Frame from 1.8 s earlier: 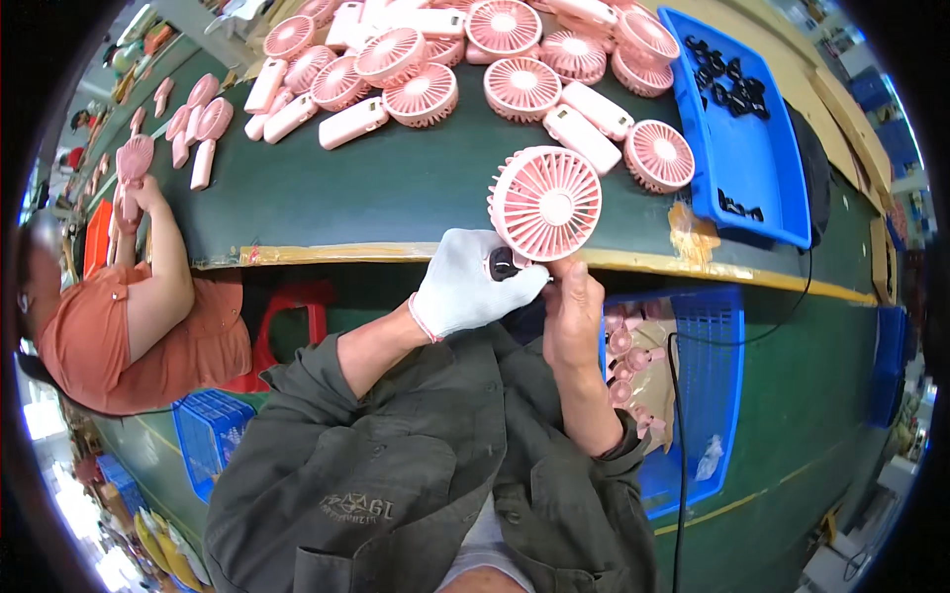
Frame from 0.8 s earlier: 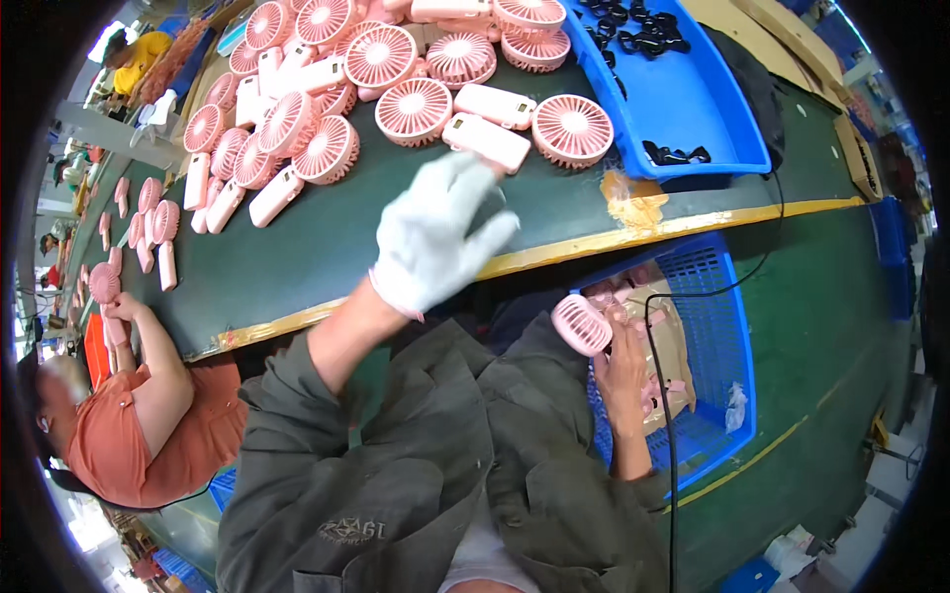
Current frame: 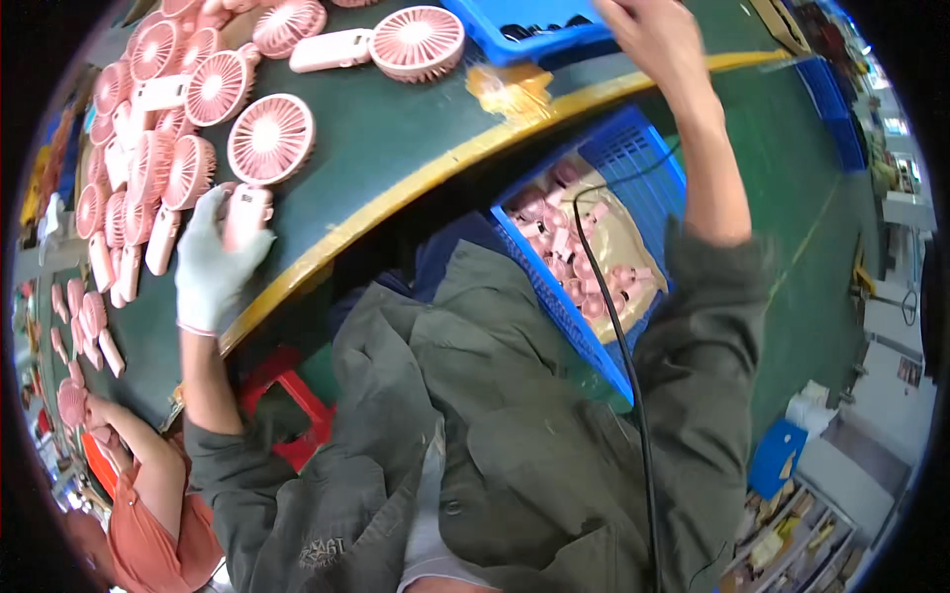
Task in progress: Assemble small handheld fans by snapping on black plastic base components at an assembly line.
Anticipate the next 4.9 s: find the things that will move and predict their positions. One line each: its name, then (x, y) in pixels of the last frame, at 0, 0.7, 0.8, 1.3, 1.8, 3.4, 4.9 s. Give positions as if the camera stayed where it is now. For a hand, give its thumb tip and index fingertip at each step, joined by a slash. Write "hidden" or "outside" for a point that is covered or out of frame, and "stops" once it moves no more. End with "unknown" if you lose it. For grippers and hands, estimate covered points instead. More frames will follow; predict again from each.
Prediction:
pink handheld fan: (264, 163) (258, 216) (257, 211) (240, 198) (300, 202) (468, 234) hidden
pink handheld fan: hidden hidden hidden hidden (266, 124) (266, 124) (322, 188)
black plastic clip: hidden hidden hidden hidden (304, 271) (435, 249) hidden
left hand: (258, 232)/(233, 191) (265, 232)/(245, 208) (262, 230)/(245, 209) (239, 231)/(252, 230) (323, 256)/(330, 258) (448, 292)/(407, 236) (312, 214)/(287, 204)
right hand: (606, 11)/(621, 17) outside outside (537, 253)/(537, 238) (324, 275)/(320, 257) (452, 277)/(363, 222) (536, 20)/(532, 15)

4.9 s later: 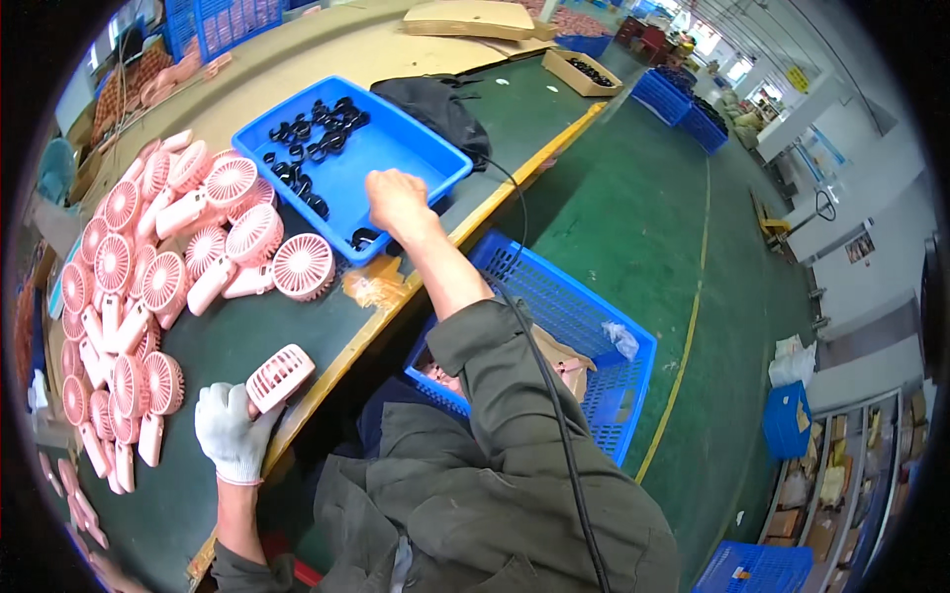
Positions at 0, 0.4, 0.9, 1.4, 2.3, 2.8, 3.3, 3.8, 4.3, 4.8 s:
pink handheld fan: (270, 384) (278, 388) (273, 386) (270, 335) (229, 332) (203, 381) (195, 353) (294, 397) (319, 429) (343, 424)
black plastic clip: hidden (436, 133) (501, 113) (546, 102) (510, 164) (475, 225) (429, 310) (381, 408) hidden hidden
left hand: (268, 404)/(248, 399) (271, 408)/(251, 397) (278, 407)/(254, 406) (283, 368)/(272, 341) (199, 353)/(223, 350) (225, 404)/(220, 400) (243, 369)/(223, 356) (335, 412)/(337, 409) (319, 448)/(350, 449) (347, 434)/(374, 444)
right hand: (384, 203)/(381, 199) (423, 152)/(447, 149) (651, 233)/(651, 240) (539, 106)/(545, 100) (490, 164)/(498, 156) (447, 342)/(442, 344) (439, 295)/(439, 289) (386, 405)/(386, 396) (352, 474)/(341, 465) (370, 418)/(356, 442)

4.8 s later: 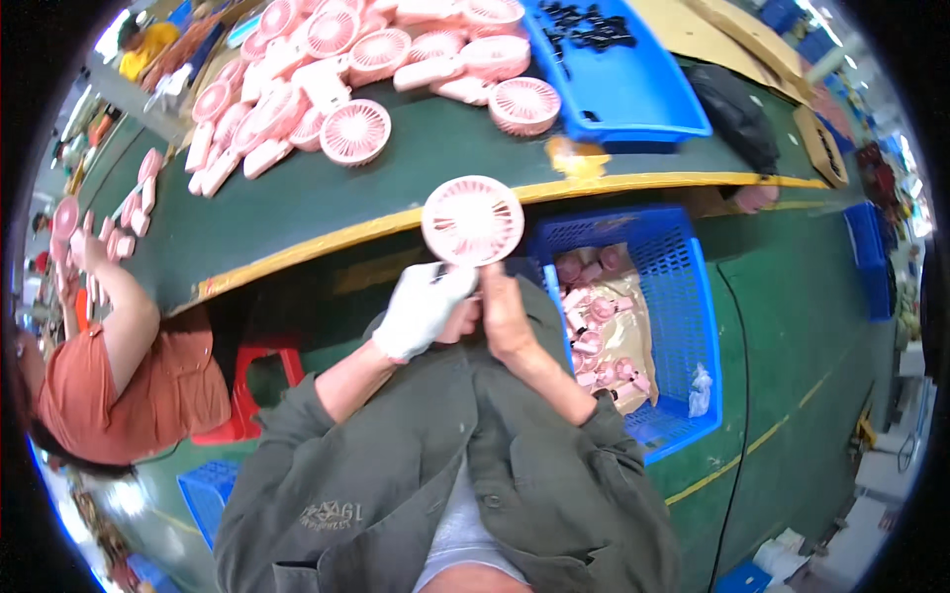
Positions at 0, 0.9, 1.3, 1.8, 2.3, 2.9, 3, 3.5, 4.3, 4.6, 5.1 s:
pink handheld fan: (469, 240) (539, 232) (568, 232) hidden hidden hidden hidden hidden hidden hidden hidden
pink handheld fan: (503, 99) (503, 99) (503, 99) (520, 102) (515, 147) (514, 165) (521, 161) (429, 133) (342, 167) (353, 169) (437, 175)
black plastic clip: hidden (517, 250) (547, 234) hidden hidden hidden hidden hidden hidden hidden hidden
black plastic clip: hidden (590, 115) (590, 115) (590, 115) (590, 115) (607, 84) (603, 142) (490, 170) (317, 219) (331, 225) (427, 191)
left hand: (460, 257)/(473, 287) (501, 248)/(504, 275) (535, 268)/(526, 231) (497, 154)/(493, 100) (509, 177)/(496, 133) (497, 188)/(465, 168) (502, 185)/(468, 170) (436, 149)/(454, 156) (343, 196)/(365, 239) (360, 210)/(375, 236) (390, 177)/(448, 207)
right hand: (492, 258)/(458, 275) (508, 263)/(485, 221) (585, 240)/(526, 201) (592, 315)/(595, 317) (604, 177)/(610, 179) (607, 88)/(610, 88) (596, 138)/(596, 132) (503, 166)/(496, 165) (378, 219)/(382, 187) (412, 202)/(406, 202) (460, 165)/(415, 196)

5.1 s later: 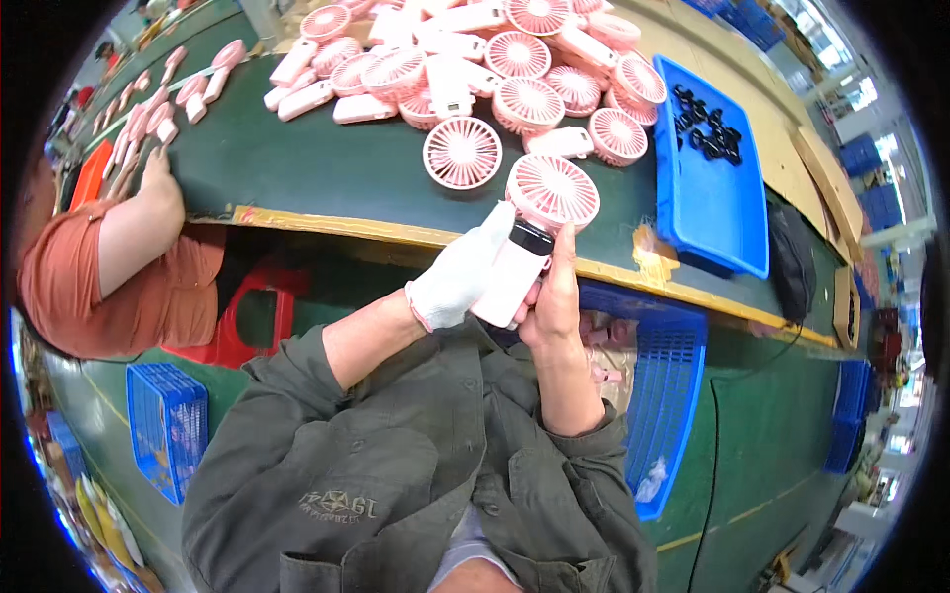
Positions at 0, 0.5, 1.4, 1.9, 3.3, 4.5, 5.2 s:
pink handheld fan: (539, 221) (600, 264) hidden hidden hidden hidden hidden
pink handheld fan: (459, 133) (459, 133) (475, 183) (549, 214) (563, 239) (548, 234) (506, 178)
black plastic clip: (531, 237) (574, 282) hidden hidden hidden hidden hidden
black plastic clip: hidden hidden hidden hidden hidden (686, 204) (546, 208)
left hand: (501, 205)/(540, 260) (561, 244)/(546, 316) (455, 173)/(484, 147) (521, 251)/(512, 203) (539, 254)/(511, 224) (528, 253)/(495, 230) (496, 190)/(514, 229)
right hand: (571, 227)/(513, 233) (558, 282)/(585, 235) (611, 336)/(603, 343) (685, 177)/(690, 177) (730, 190)/(727, 185) (682, 197)/(673, 193) (537, 209)/(542, 199)

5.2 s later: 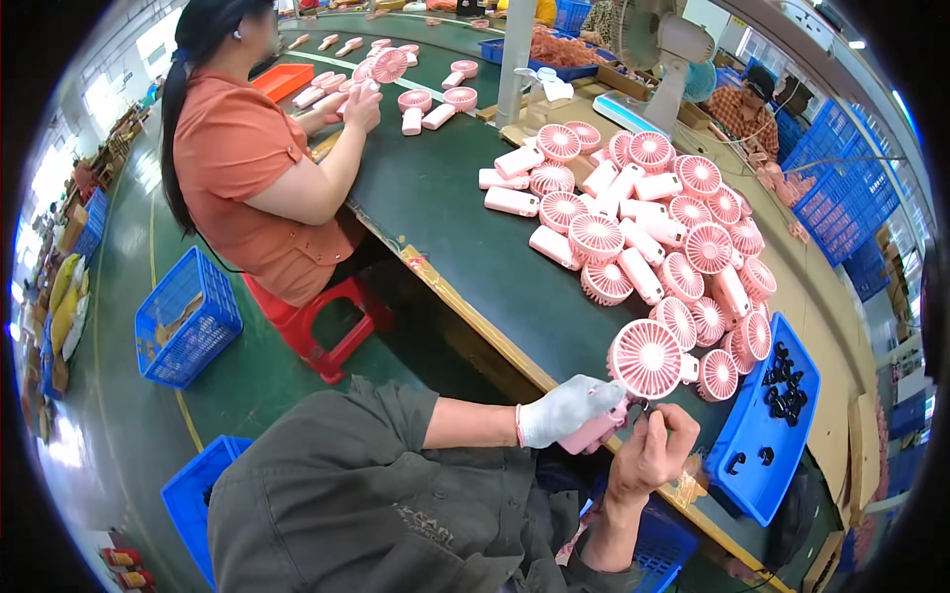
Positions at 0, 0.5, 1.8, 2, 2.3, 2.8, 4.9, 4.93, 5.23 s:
pink handheld fan: (632, 378) (640, 375) (672, 479) (676, 493) (649, 556) hidden hidden hidden hidden
pink handheld fan: (705, 372) (705, 372) (705, 372) (705, 372) (705, 372) (699, 371) (658, 396) (658, 394) (660, 409)
black plastic clip: (650, 418) (627, 420) (644, 482) (660, 487) hidden hidden hidden hidden hidden
black plastic clip: (736, 463) (736, 463) (736, 463) (736, 463) (736, 463) hidden (621, 417) stops
left hand: (624, 386)/(617, 418) (630, 401)/(604, 422) (644, 445)/(626, 495) (638, 490)/(642, 457) (643, 434)/(660, 411) (680, 389)/(671, 381) (628, 430)/(620, 420) (630, 427)/(620, 419) (640, 426)/(622, 434)
right hand: (642, 415)/(652, 412) (609, 428)/(630, 420) (659, 504)/(639, 441) (676, 513)/(660, 428) (633, 538)/(640, 530) (615, 535)/(611, 538) (643, 437)/(626, 435) (645, 438)/(624, 435) (656, 440)/(634, 413)

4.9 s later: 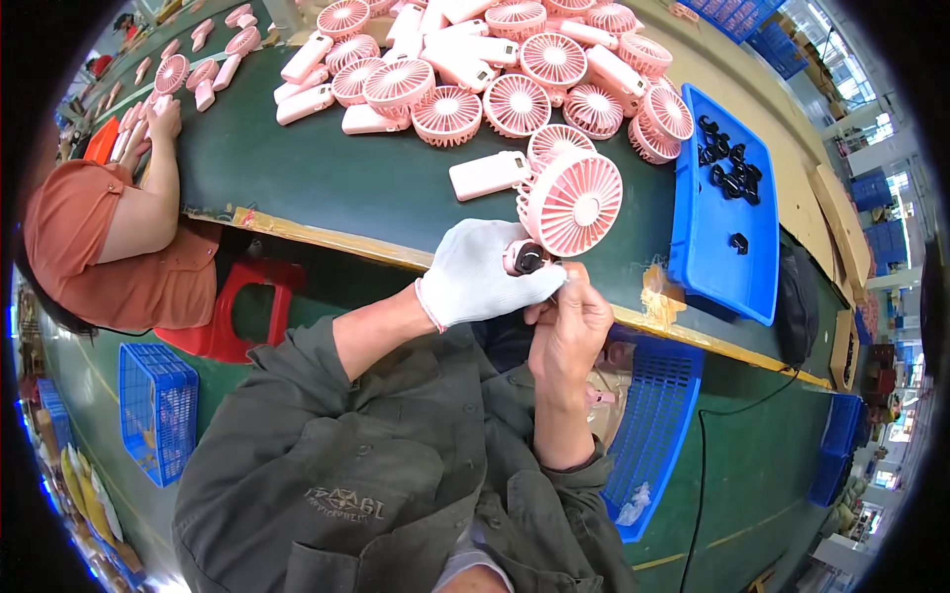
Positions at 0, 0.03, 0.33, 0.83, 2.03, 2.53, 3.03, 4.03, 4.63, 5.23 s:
pink handheld fan: (561, 216) (559, 214) (576, 232) (604, 281) hidden hidden hidden hidden hidden hidden
pink handheld fan: (536, 162) (536, 162) (536, 162) (536, 162) (540, 163) (588, 241) (588, 243) (541, 173) (570, 224) (574, 263)
black plastic clip: (528, 259) (527, 256) (533, 259) (568, 287) hidden hidden hidden hidden hidden hidden
black plastic clip: (738, 243) (738, 243) (738, 243) (738, 243) (738, 243) (734, 230) (730, 219) (600, 246) (538, 274) (555, 295)
left hand: (545, 271)/(532, 262) (546, 267)/(531, 261) (557, 261)/(544, 277) (551, 244)/(560, 308) (536, 209)/(518, 189) (569, 262)/(547, 227) (569, 260)/(545, 232) (563, 255)/(553, 230) (557, 304)/(540, 268) (557, 274)/(554, 300)
right hand: (567, 273)/(545, 278) (571, 272)/(545, 278) (588, 270)/(548, 247) (568, 281)/(558, 264) (623, 335)/(622, 342) (734, 228)/(749, 237) (729, 223)/(734, 233) (581, 260)/(603, 242) (561, 274)/(553, 262) (592, 277)/(535, 263)

